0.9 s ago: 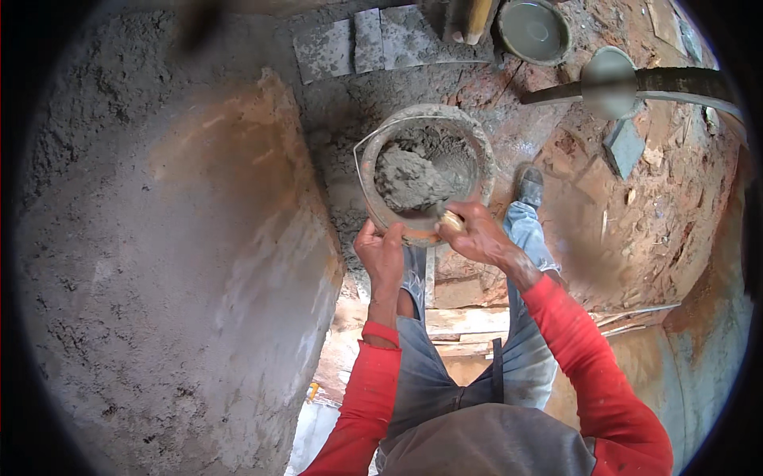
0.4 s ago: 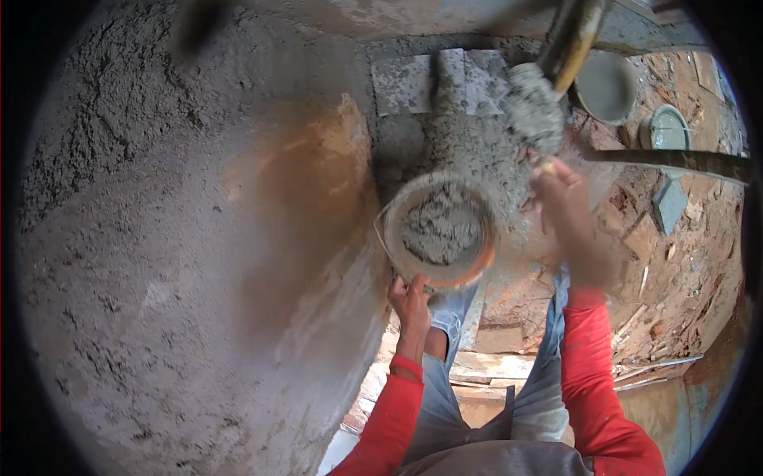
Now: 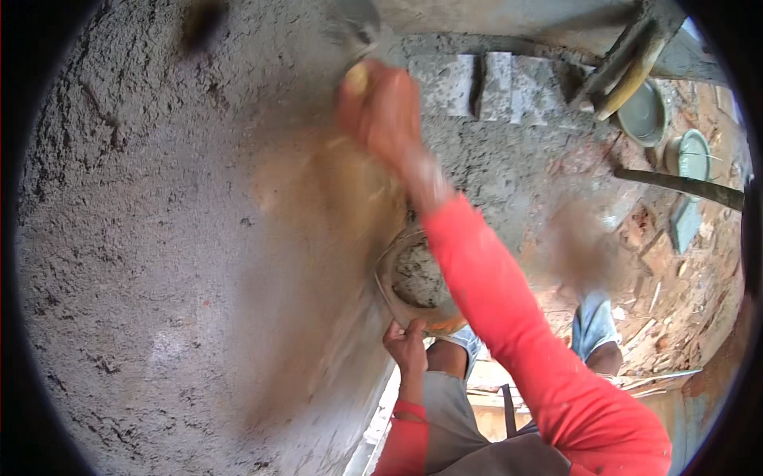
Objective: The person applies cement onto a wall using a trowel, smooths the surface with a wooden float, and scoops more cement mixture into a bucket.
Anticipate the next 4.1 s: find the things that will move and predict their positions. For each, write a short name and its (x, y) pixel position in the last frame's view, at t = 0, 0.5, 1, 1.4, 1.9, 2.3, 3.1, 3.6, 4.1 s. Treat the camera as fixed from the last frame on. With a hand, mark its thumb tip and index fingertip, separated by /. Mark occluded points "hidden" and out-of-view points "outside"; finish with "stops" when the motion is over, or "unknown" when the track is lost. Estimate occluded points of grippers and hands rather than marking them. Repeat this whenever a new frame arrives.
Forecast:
cement-coated orange bucket: (420, 281) (512, 257) (547, 253) (491, 255) (418, 305) (448, 294) (445, 289) (460, 274) (555, 260)
wooden-handled trowel: (358, 42) (520, 263) (544, 289) (588, 194) (361, 108) (401, 94) (554, 92) (502, 250) (557, 260)
left hand: (427, 323)/(422, 311) (474, 302)/(469, 285) (513, 304)/(513, 295) (473, 303)/(469, 299) (420, 345)/(412, 335) (435, 340)/(431, 330) (432, 327)/(428, 317) (439, 317)/(436, 313) (510, 304)/(509, 292)
right hand: (380, 81)/(395, 85) (546, 282)/(548, 269) (565, 323)/(563, 314) (590, 249)/(582, 250) (360, 168)/(367, 166) (390, 124)/(388, 128) (518, 98)/(515, 104) (531, 268)/(536, 266) (584, 283)/(586, 266)

